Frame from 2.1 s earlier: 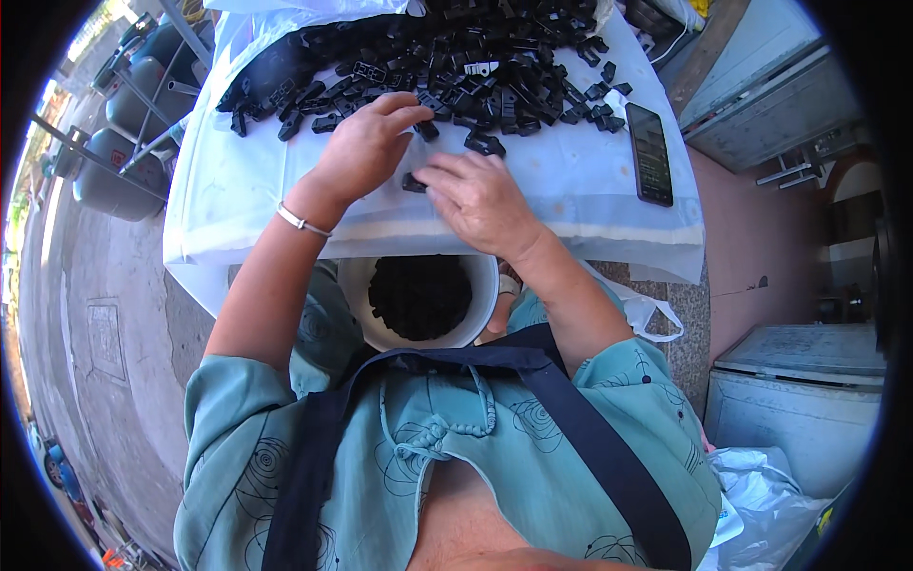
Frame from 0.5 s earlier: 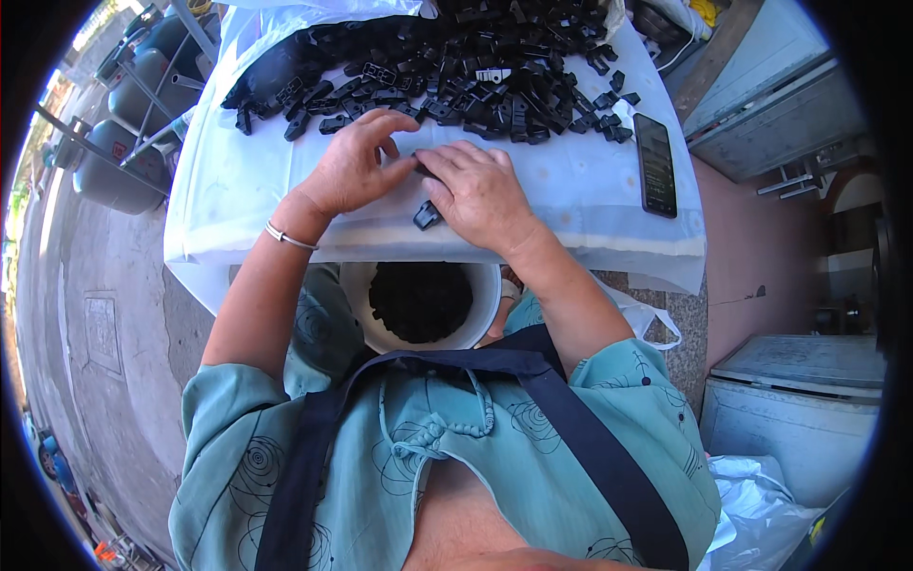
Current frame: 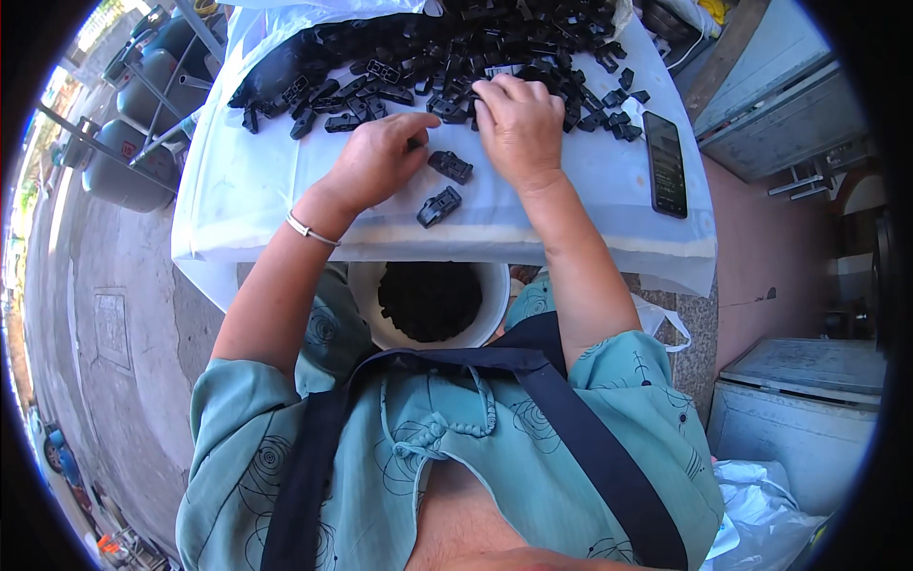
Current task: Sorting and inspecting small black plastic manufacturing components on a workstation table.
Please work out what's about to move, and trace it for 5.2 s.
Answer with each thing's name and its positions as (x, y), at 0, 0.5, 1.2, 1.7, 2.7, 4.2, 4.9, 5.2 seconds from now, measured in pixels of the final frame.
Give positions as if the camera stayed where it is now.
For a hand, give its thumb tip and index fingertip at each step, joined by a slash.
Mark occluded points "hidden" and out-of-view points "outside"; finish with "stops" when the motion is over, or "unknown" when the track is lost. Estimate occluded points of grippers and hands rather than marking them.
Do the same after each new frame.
black plastic buckle: (417, 140) (409, 142) (409, 159) (413, 166) (392, 234) stops
black plastic buckle: hidden hidden hidden hidden (357, 180) (398, 211) stops
black plastic buckle: hidden hidden hidden hidden (372, 131) (374, 147) (389, 166) (376, 169)
left hand: (414, 150)/(430, 119) (418, 155)/(410, 124) (420, 173)/(421, 117) (375, 134)/(366, 97) (361, 188)/(361, 160) (387, 152)/(385, 129) (397, 177)/(400, 119) (394, 180)/(401, 123)
right hand: (479, 111)/(477, 90) (454, 191)/(456, 183) (433, 169)/(424, 143) (431, 177)/(425, 147) (476, 164)/(458, 142) (447, 149)/(423, 127) (418, 167)/(403, 148) (405, 184)/(394, 162)

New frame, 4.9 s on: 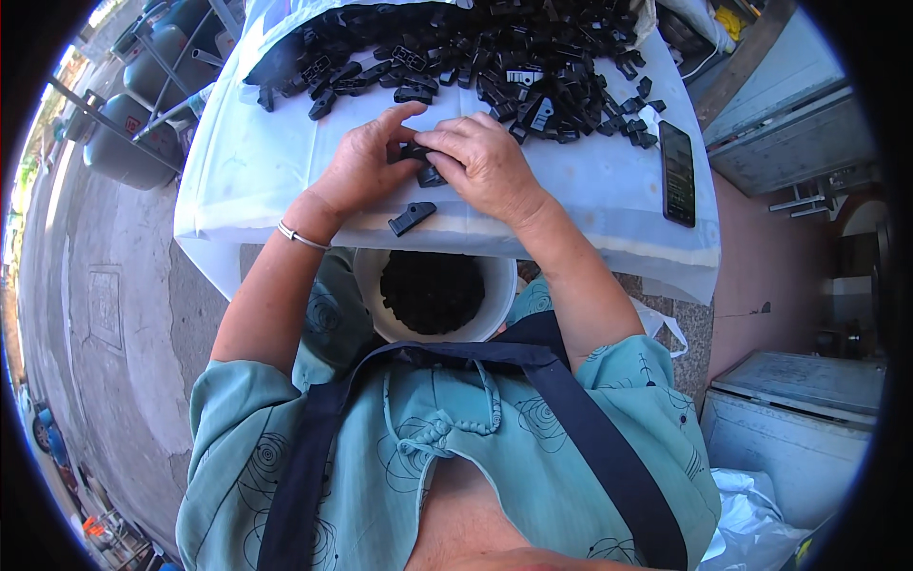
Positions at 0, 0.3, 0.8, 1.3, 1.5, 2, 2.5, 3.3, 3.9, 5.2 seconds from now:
black plastic buckle: (414, 150) (401, 151) (447, 186) stops
black plastic buckle: (412, 96) (412, 96) (421, 102) (424, 121) (432, 125) (437, 143) (433, 146) (463, 187) stops
black plastic buckle: hidden hidden hidden hidden hidden hidden hidden (418, 99) (444, 142) (448, 141)
black plastic buckle frame: hidden hidden (515, 131) (489, 156) (484, 158) hidden hidden hidden hidden hidden
left hand: (415, 163)/(422, 106) (411, 166)/(422, 110) (417, 112)/(416, 92) (432, 126)/(425, 113) (429, 143)/(436, 135) (428, 163)/(436, 106) (424, 161)/(433, 127) (432, 103)/(419, 84) (430, 153)/(440, 126) (412, 111)/(414, 83)
right hand: (437, 155)/(424, 134) (424, 170)/(414, 148) (505, 139)/(511, 115) (496, 137)/(494, 133) (496, 157)/(496, 141) (456, 150)/(440, 125) (449, 165)/(432, 142) (476, 127)/(484, 113) (497, 147)/(495, 119) (454, 168)/(441, 143)

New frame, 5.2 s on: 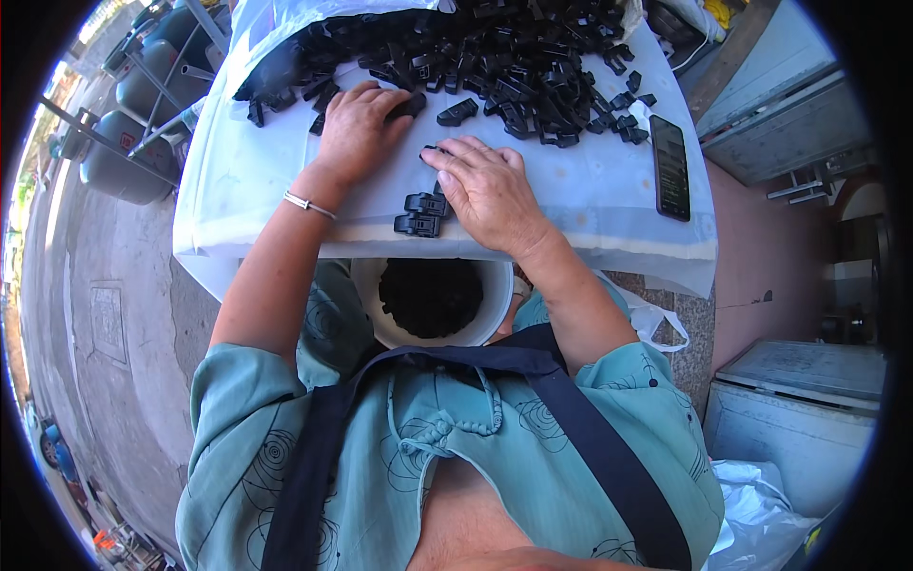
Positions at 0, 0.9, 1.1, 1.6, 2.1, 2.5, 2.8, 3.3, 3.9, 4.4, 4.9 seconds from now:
black plastic buckle: (432, 150) (439, 171) stops
black plastic buckle: (407, 107) (415, 141) (411, 144) (420, 147) (415, 149) (407, 155) (428, 213) stops
black plastic buckle: hidden hidden hidden hidden (393, 110) (393, 110) (394, 113) (410, 140) (416, 166) (405, 172) (409, 172)
black plastic buckle frame: (456, 113) (458, 142) (468, 144) hidden hidden hidden hidden hidden hidden hidden hidden
black plastic buckle frame: hidden hidden hidden hidden hidden hidden hidden (476, 128) (450, 137) stops
left hand: (400, 118)/(401, 90) (409, 143)/(413, 123) (413, 148)/(412, 118) (419, 164)/(422, 110) (417, 163)/(417, 116) (414, 166)/(420, 120) (395, 125)/(393, 98) (392, 133)/(399, 120) (411, 178)/(418, 146) (408, 188)/(409, 138) (393, 165)/(387, 122)
right hand: (442, 174)/(429, 150) (463, 141)/(461, 121) (471, 151)/(464, 121) (437, 140)/(430, 128) (436, 153)/(421, 127) (430, 168)/(416, 138) (443, 169)/(440, 130) (490, 139)/(489, 115) (504, 143)/(500, 112) (428, 184)/(412, 166) (420, 189)/(411, 166)

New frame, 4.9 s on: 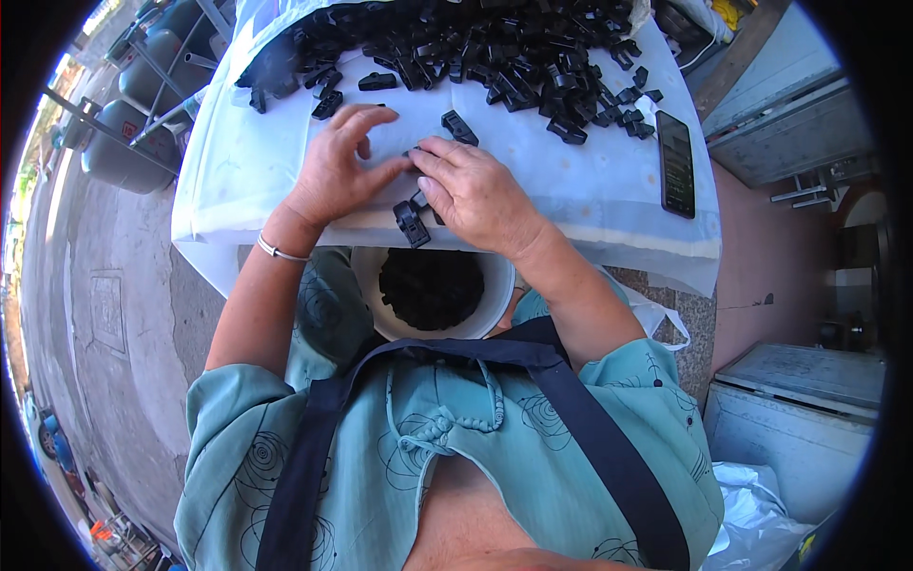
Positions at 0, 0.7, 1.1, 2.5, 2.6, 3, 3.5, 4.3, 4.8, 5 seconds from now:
black plastic buckle: (414, 160) (404, 213) stops
black plastic buckle: (374, 107) (415, 138) (409, 150) (445, 214) stops
black plastic buckle: hidden hidden hidden (400, 139) (400, 139) (419, 144) (419, 153) (429, 205) stops
black plastic buckle: hidden hidden hidden (428, 111) (428, 111) (428, 111) (428, 119) (428, 133) (420, 136) (407, 142)
black plastic buckle frame: hidden hidden hidden (493, 131) (479, 139) (474, 132) hidden hidden hidden hidden
left hand: (397, 154)/(392, 111) (407, 147)/(406, 130) (419, 165)/(425, 109) (399, 154)/(393, 131) (396, 151)/(389, 129) (420, 153)/(424, 121) (416, 157)/(423, 114) (413, 146)/(418, 119) (423, 149)/(429, 93) (422, 150)/(428, 102)
right hand: (424, 178)/(416, 155) (487, 148)/(482, 133) (437, 155)/(421, 131) (478, 134)/(494, 119) (462, 148)/(471, 129) (467, 143)/(467, 111) (446, 163)/(428, 143) (501, 142)/(497, 117) (439, 144)/(421, 123) (434, 154)/(418, 133)

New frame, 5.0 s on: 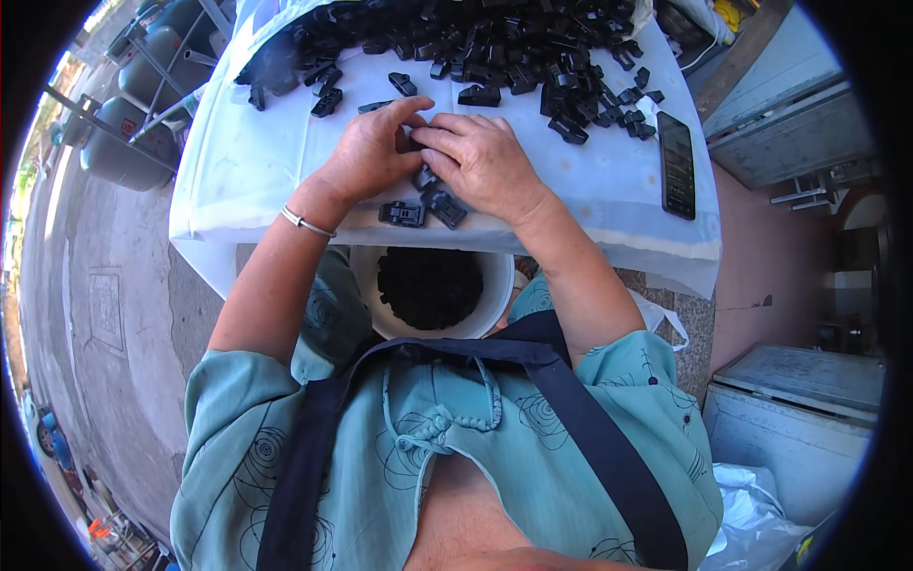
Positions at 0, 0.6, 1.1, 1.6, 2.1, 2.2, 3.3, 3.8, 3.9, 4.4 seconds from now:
black plastic buckle: (409, 140) (443, 176) stops
black plastic buckle: (375, 107) (397, 112) (426, 141) (430, 144) (425, 146) (421, 147) (433, 181) stops
left hand: (423, 148)/(430, 101) (399, 108)/(394, 101) (425, 150)/(429, 100) (426, 153)/(431, 107) (433, 158)/(437, 106) (430, 157)/(435, 105) (411, 148)/(416, 119) (416, 151)/(423, 112) (418, 150)/(426, 110) (418, 153)/(421, 103)
right hand: (435, 153)/(420, 132) (475, 101)/(479, 88) (453, 131)/(444, 110) (450, 146)/(433, 130) (448, 144)/(433, 122) (444, 147)/(430, 125) (505, 137)/(486, 113) (499, 127)/(495, 100) (503, 131)/(497, 107) (428, 152)/(416, 130)

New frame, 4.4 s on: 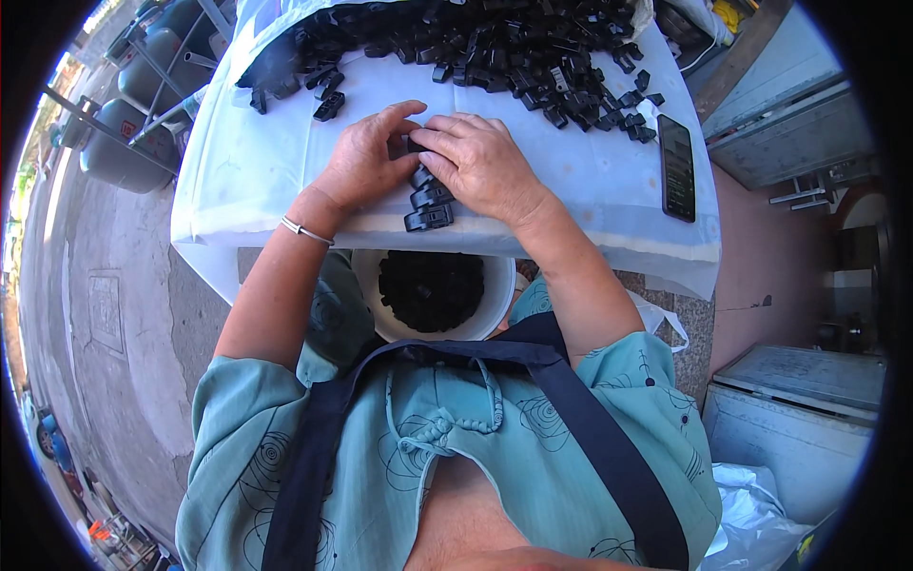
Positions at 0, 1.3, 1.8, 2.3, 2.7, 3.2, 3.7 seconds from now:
black plastic buckle: (414, 144) (445, 163) stops
black plastic buckle: hidden (424, 133) (422, 138) (440, 147) stops
black plastic buckle: hidden hidden hidden (465, 99) (467, 101) (447, 135) (427, 165)
black plastic buckle frame: hidden hidden hidden (512, 111) (521, 113) (508, 142) (495, 133)
left hand: (419, 157)/(422, 107) (423, 149)/(430, 108) (435, 45)/(442, 18) (449, 82)/(448, 64) (453, 111)/(452, 92) (430, 144)/(430, 124) (417, 173)/(418, 151)
right hand: (430, 156)/(417, 134) (446, 144)/(429, 122) (433, 155)/(424, 130) (511, 121)/(517, 90) (524, 117)/(518, 92) (519, 138)/(504, 116) (503, 137)/(501, 111)

